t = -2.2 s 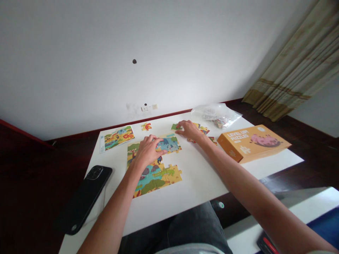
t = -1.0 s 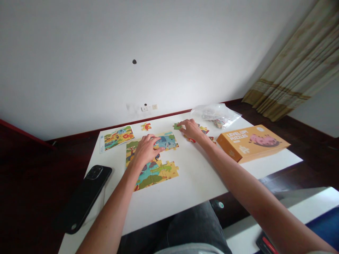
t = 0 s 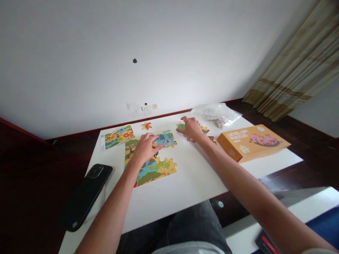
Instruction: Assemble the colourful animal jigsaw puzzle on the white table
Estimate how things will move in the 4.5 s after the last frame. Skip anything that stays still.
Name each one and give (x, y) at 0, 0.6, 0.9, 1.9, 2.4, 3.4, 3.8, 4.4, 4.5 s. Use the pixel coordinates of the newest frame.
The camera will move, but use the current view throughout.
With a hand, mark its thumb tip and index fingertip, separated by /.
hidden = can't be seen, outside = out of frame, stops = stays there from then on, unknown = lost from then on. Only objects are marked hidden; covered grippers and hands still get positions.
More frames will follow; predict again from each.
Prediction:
green corner puzzle piece: (181, 128) (176, 131) stops
yellow lion body puzzle piece: hidden hidden hidden (189, 135) (189, 135) (189, 135) (189, 135) (194, 147) (197, 149)
orange and red striped puzzle piece: hidden hidden hidden (195, 136) (195, 136) (194, 138) (199, 154) (207, 166) (208, 168)
right hand: (179, 129)/(181, 120) (178, 134)/(173, 128) (178, 134)/(172, 133) (202, 116)/(196, 114) unknown

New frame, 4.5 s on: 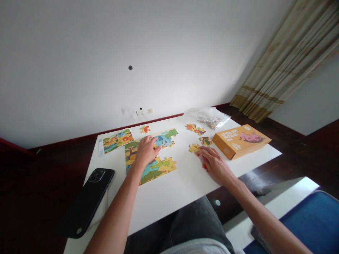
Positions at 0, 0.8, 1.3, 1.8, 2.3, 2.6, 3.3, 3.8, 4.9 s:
green and brown puzzle piece: (206, 141) (194, 135) (178, 141) (179, 141) (176, 139) (176, 140) (178, 142) (177, 139) hidden
right hand: (204, 155)/(195, 151) (192, 138)/(192, 132) (182, 134)/(176, 133) (182, 146)/(174, 140) (177, 140)/(173, 137) (177, 145)/(171, 138) (180, 147)/(174, 142) (179, 141)/(172, 139) unknown

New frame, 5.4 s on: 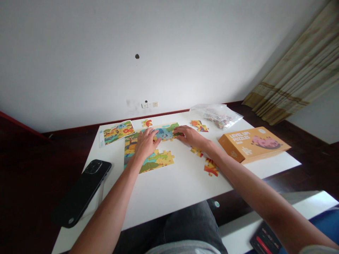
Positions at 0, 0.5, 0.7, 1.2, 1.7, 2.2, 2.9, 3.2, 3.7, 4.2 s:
orange and red striped puzzle piece: (211, 167) (211, 167) (211, 167) (211, 167) (210, 167) (212, 155) stops
yellow and purple puzzle piece: (203, 128) (203, 128) (203, 128) (203, 128) (203, 128) (203, 128) (198, 136) stops
right hand: (177, 137)/(173, 135) (196, 121)/(191, 115) (206, 120)/(201, 112) (212, 123)/(204, 116) (214, 161)/(210, 156) (210, 153)/(203, 148) (197, 134)/(200, 134) (193, 132)/(194, 127) (197, 131)/(195, 127) (199, 130)/(196, 124)

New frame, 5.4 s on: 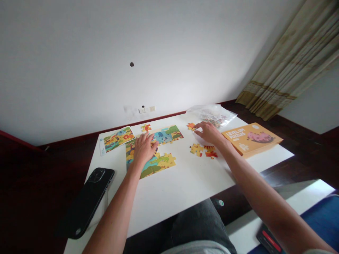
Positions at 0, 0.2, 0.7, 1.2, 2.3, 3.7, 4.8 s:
yellow lion body puzzle piece: (197, 150) (196, 150) (192, 168) (192, 168) (189, 169) stops
yellow and purple puzzle piece: (207, 133) (209, 132) (209, 132) (209, 132) (209, 132) (189, 144) (181, 144)
right hand: (195, 131)/(193, 128) (196, 145)/(193, 144) (200, 174)/(197, 156) (196, 176)/(194, 158) (192, 171)/(187, 170) (191, 152)/(186, 146) (187, 147)/(179, 143)

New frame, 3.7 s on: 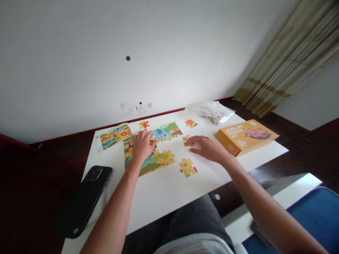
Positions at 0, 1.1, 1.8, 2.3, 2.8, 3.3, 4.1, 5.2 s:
yellow and purple puzzle piece: (188, 140) (180, 140) stops
orange lion mane puzzle piece: (191, 123) (191, 123) (191, 123) (191, 123) (193, 127) (186, 149) stops
right hand: (190, 149)/(185, 142) (186, 143)/(178, 139) (199, 129)/(195, 123) (204, 137)/(200, 126) (194, 130)/(193, 125) (187, 154)/(184, 145) (192, 159)/(189, 150) (184, 180)/(184, 160)

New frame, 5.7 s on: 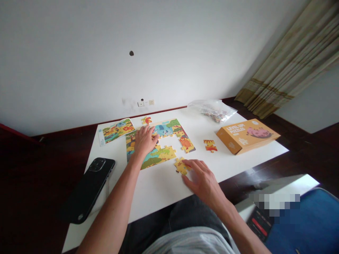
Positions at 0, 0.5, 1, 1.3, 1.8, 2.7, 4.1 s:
yellow lion body puzzle piece: (182, 167) (180, 169) (183, 151) (180, 149) (178, 176) stops
yellow and orange lion puzzle piece: (146, 121) (146, 121) (146, 121) (146, 121) (146, 121) (146, 121) (173, 136)
left hand: (157, 135)/(155, 128) (157, 135)/(155, 128) (157, 135)/(155, 128) (157, 135)/(155, 128) (157, 135)/(155, 128) (157, 135)/(154, 128) (165, 135)/(166, 131)
right hand: (186, 174)/(181, 161) (182, 179)/(178, 159) (181, 160)/(179, 146) (179, 155)/(176, 147) (177, 181)/(174, 165) (146, 121)/(144, 115) (175, 135)/(173, 133)

